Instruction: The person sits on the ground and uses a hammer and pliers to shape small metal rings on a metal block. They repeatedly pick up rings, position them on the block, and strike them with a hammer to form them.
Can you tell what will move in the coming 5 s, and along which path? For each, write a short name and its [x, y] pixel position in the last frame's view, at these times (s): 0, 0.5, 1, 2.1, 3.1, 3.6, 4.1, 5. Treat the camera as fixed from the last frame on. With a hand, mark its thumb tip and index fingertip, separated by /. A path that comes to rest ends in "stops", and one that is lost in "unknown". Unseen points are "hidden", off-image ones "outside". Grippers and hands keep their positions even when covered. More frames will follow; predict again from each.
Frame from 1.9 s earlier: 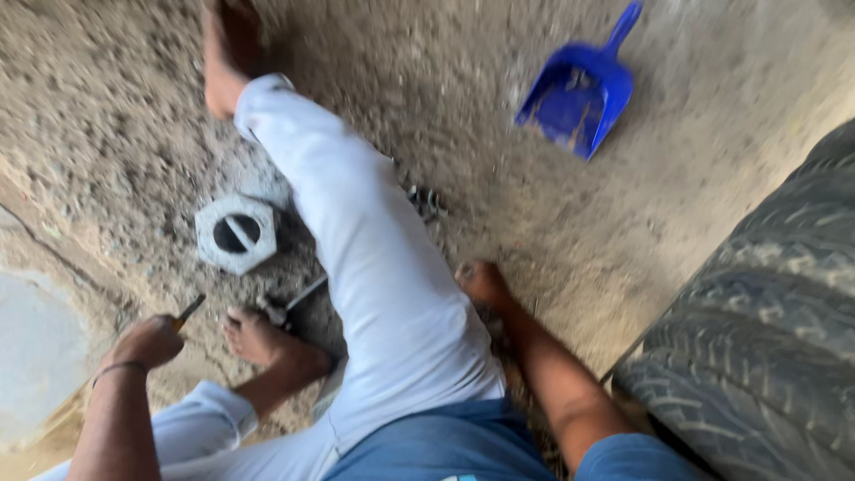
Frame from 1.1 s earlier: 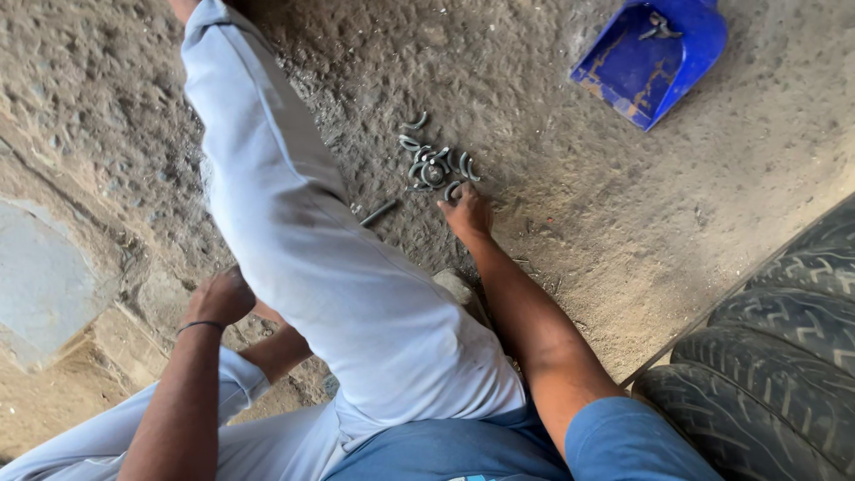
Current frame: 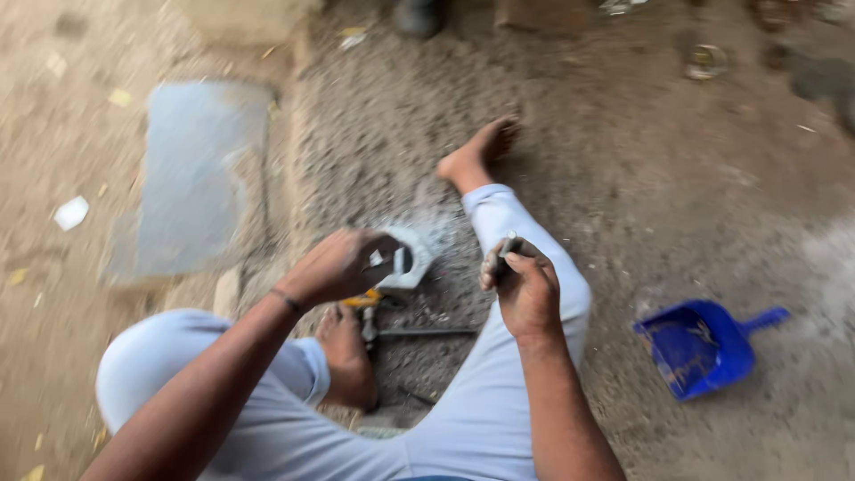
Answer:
ball-peen hammer: [414, 333] [414, 333] [386, 328] [380, 300] [398, 274] [397, 249] [406, 259] [399, 277]
curved metal ring piece: [505, 257] [375, 220] [349, 203] [319, 237] [346, 256] stops
left hand: [385, 270]/[393, 256] [410, 246]/[414, 240] [401, 230]/[399, 227] [352, 247]/[347, 236] [370, 275]/[371, 267] stops
right hand: [511, 255]/[504, 252] [429, 258]/[414, 252] [395, 335]/[403, 318] [382, 311]/[396, 303] [397, 278]/[413, 296] [405, 255]/[410, 280] [410, 264]/[418, 286] [394, 282]/[409, 300]

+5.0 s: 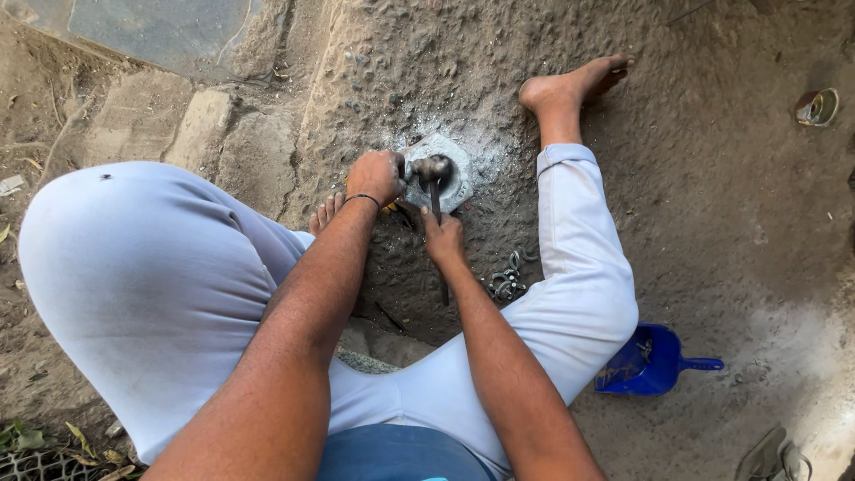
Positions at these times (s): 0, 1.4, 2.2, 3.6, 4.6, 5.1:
ball-peen hammer: [436, 203] [438, 207] [486, 196] [446, 194] [436, 199] [443, 200]
left hand: [394, 182]/[400, 176] [395, 181]/[401, 173] [397, 181]/[400, 176] [397, 160]/[408, 156] [394, 165]/[400, 155] [392, 162]/[397, 156]
right hand: [422, 202]/[427, 226] [421, 212]/[423, 231] [457, 182]/[451, 208] [428, 196]/[432, 220] [424, 208]/[427, 232] [425, 203]/[429, 222]

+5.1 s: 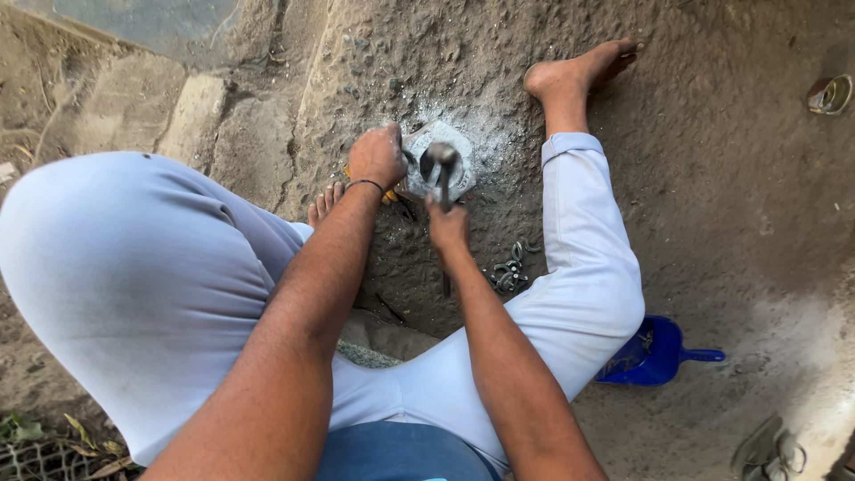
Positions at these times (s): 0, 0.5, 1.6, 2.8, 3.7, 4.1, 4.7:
ball-peen hammer: [445, 190] [441, 192] [461, 170] [461, 182] [473, 178] [451, 184] [432, 195]
left hand: [393, 151]/[397, 144] [394, 153]/[395, 142] [400, 152]/[409, 141] [398, 153]/[408, 144] [399, 152]/[410, 146] [402, 153]/[413, 148] [408, 184]/[399, 162]
right hand: [427, 193]/[430, 212] [425, 195]/[429, 217] [441, 175]/[444, 203] [434, 180]/[435, 209] [447, 175]/[447, 207] [433, 188]/[438, 215] [418, 201]/[425, 217]

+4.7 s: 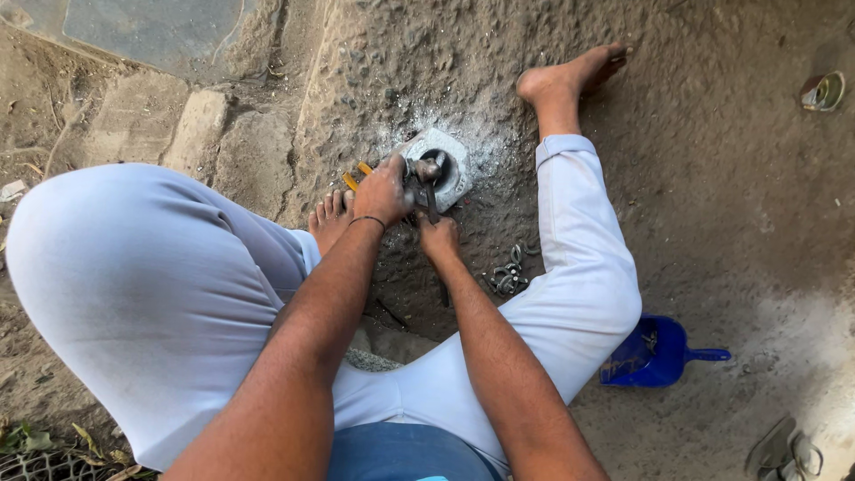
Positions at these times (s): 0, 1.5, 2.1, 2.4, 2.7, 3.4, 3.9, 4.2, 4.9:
ball-peen hammer: [430, 200] [457, 193] [432, 197] [474, 177] [440, 192] [432, 193] stops
left hand: [406, 189]/[396, 168] [403, 177]/[397, 168] [402, 173]/[399, 164] [401, 172]/[400, 161] [400, 173]/[400, 162] [405, 171]/[393, 164] [402, 167]/[396, 156] [401, 165]/[396, 156] [400, 159]/[401, 153]
right hand: [416, 206]/[423, 222] [445, 181]/[437, 201] [423, 196]/[429, 212] [451, 171]/[445, 201] [427, 191]/[432, 213] [421, 202]/[427, 224] stops

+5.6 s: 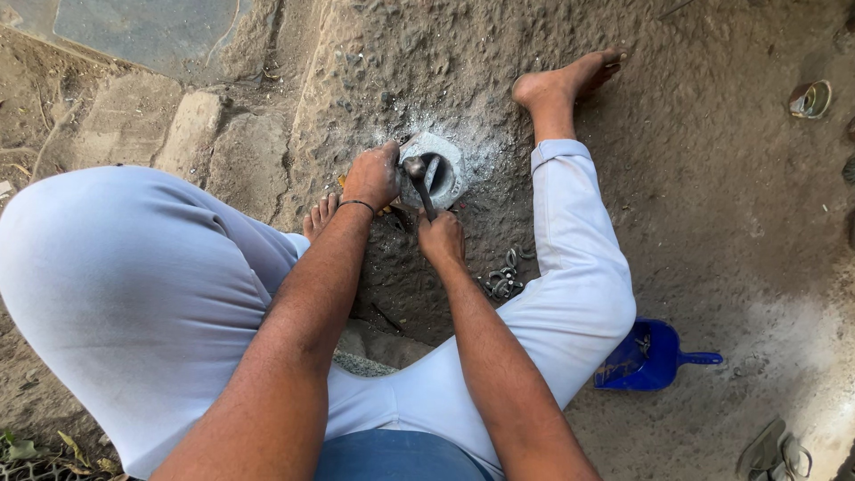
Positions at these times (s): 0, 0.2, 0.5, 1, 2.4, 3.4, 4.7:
ball-peen hammer: [425, 199] [426, 197] [440, 177] [443, 179] [445, 188] [405, 217] [411, 242]
curved metal ring piece: [401, 167] [401, 165] [406, 165] [404, 164] [399, 169] [401, 143] [446, 193]
left hand: [394, 163]/[394, 155] [391, 160]/[393, 153] [393, 160]/[393, 155] [391, 160]/[394, 157] [393, 167]/[394, 156] [401, 137]/[402, 132] [417, 102]/[428, 100]
right hand: [422, 207]/[423, 223] [419, 206]/[422, 221] [427, 185]/[428, 207] [432, 186]/[434, 206] [427, 192]/[431, 216] [402, 224]/[420, 216] [440, 195]/[444, 191]

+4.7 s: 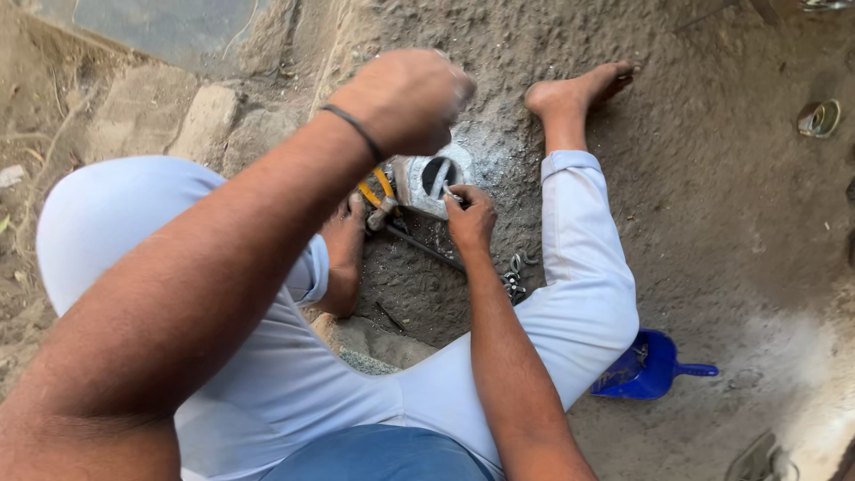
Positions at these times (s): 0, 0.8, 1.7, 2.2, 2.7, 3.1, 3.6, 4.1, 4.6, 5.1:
ball-peen hammer: [417, 243] [417, 243] [417, 243] [417, 243] [417, 243] [417, 243] [417, 243] [405, 237] [393, 236] [476, 210]
curved metal ring piece: [454, 196] [458, 195] [458, 178] [460, 179] [461, 174] [463, 162] [453, 152] [441, 141] [432, 137] [425, 134]
left hand: [434, 110]/[445, 109] [431, 152]/[416, 137] [422, 134]/[424, 132] [420, 126]/[420, 130] [446, 162]/[464, 157] [436, 154]/[450, 150] [440, 145]/[438, 148] [428, 131]/[430, 139] [418, 128]/[424, 134] [412, 133]/[423, 129]
right hand: [448, 199]/[453, 195] [450, 198]/[453, 191] [455, 180]/[455, 171] [471, 173]/[467, 165] [474, 171]/[474, 159] [476, 168]/[476, 159] [474, 174]/[469, 169] [408, 253]/[424, 233] [400, 251]/[408, 242] [462, 216]/[458, 222]

